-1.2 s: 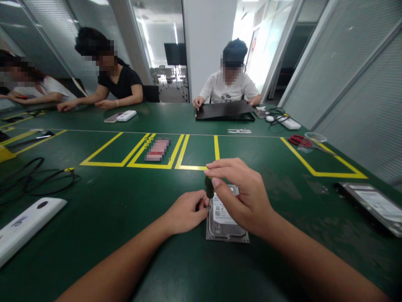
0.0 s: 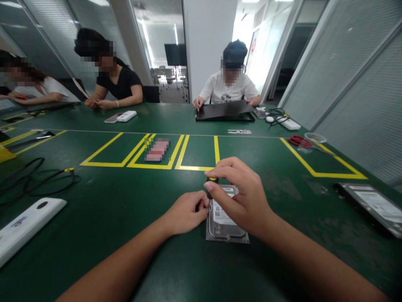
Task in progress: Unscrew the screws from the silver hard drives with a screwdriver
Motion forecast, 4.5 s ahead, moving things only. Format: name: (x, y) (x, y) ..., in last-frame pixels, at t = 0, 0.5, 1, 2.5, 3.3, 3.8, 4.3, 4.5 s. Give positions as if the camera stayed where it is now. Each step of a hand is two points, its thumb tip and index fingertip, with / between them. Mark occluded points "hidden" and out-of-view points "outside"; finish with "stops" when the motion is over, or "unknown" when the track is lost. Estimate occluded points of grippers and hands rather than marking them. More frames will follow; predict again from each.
black and yellow screwdriver: (210, 189) (209, 188) (209, 188) (210, 187) (212, 186) (216, 185) (226, 184) (243, 178)
right hand: (211, 184)/(206, 177) (211, 185)/(204, 175) (209, 185)/(205, 176) (212, 186)/(204, 175) (211, 194)/(202, 183) (211, 198)/(210, 192) (216, 198)/(219, 192) (233, 187)/(228, 182)

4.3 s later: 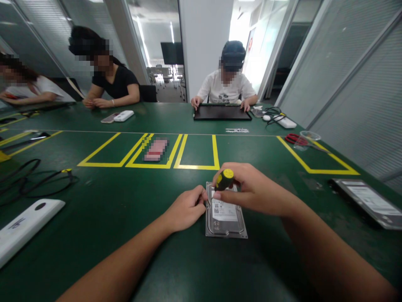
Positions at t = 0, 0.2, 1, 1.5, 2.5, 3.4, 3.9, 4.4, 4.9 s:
black and yellow screwdriver: (224, 180) (240, 174) (268, 187) (265, 186) (257, 192) (260, 198) stops
left hand: (202, 204)/(203, 203) (200, 202)/(203, 202) (202, 200)/(206, 202) (203, 200)/(208, 201) (214, 208)/(220, 205) (212, 198)/(214, 200) stops
right hand: (214, 194)/(217, 189) (230, 183)/(226, 179) (257, 190)/(257, 184) (260, 189)/(256, 181) (255, 197)/(255, 192) (319, 189)/(322, 195) (316, 186)/(321, 193) (316, 186)/(321, 193) (323, 190)/(320, 193)

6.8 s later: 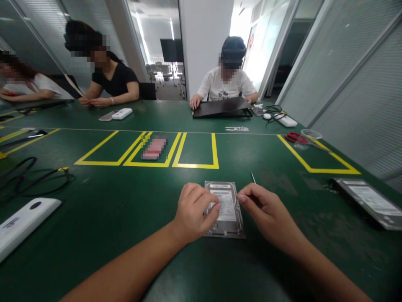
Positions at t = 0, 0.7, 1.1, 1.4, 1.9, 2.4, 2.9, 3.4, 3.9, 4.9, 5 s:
black and yellow screwdriver: (254, 181) (254, 181) (254, 181) (254, 181) (254, 181) (254, 181) (254, 181) (254, 181) (258, 190) (253, 174) (253, 174)
left hand: (217, 204)/(217, 204) (224, 210)/(227, 210) (223, 211)/(226, 212) (224, 213)/(228, 213) (224, 210)/(229, 211) (225, 211)/(229, 210) (224, 209)/(228, 210) (228, 214)/(229, 215) (229, 216)/(230, 218) (241, 206)/(240, 207) (241, 204)/(240, 207)
right hand: (239, 195)/(240, 204) (230, 205)/(232, 217) (230, 208)/(230, 216) (230, 208)/(232, 217) (231, 209)/(231, 218) (231, 208)/(232, 217) (231, 208)/(232, 218) (253, 197)/(256, 196) (255, 196)/(257, 192) (252, 178)/(249, 177) (252, 177)/(249, 177)

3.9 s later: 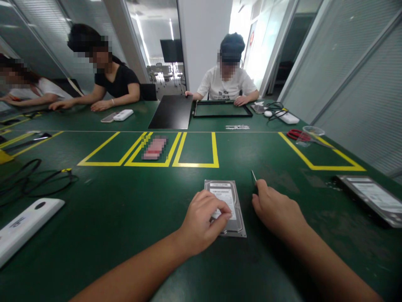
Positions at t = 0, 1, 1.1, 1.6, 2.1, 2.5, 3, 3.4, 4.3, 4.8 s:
black and yellow screwdriver: (257, 188) (252, 172) (252, 171) (250, 171) stops
left hand: (228, 214)/(229, 216) (241, 204)/(239, 206) (240, 203)/(240, 205) (239, 199)/(238, 206) (239, 200)/(239, 206) (240, 203)/(239, 203) (239, 202)/(238, 202) (240, 202)/(237, 204) (240, 198)/(239, 204) (239, 223)/(237, 221)
right hand: (255, 194)/(257, 190) (252, 176)/(249, 175) stops

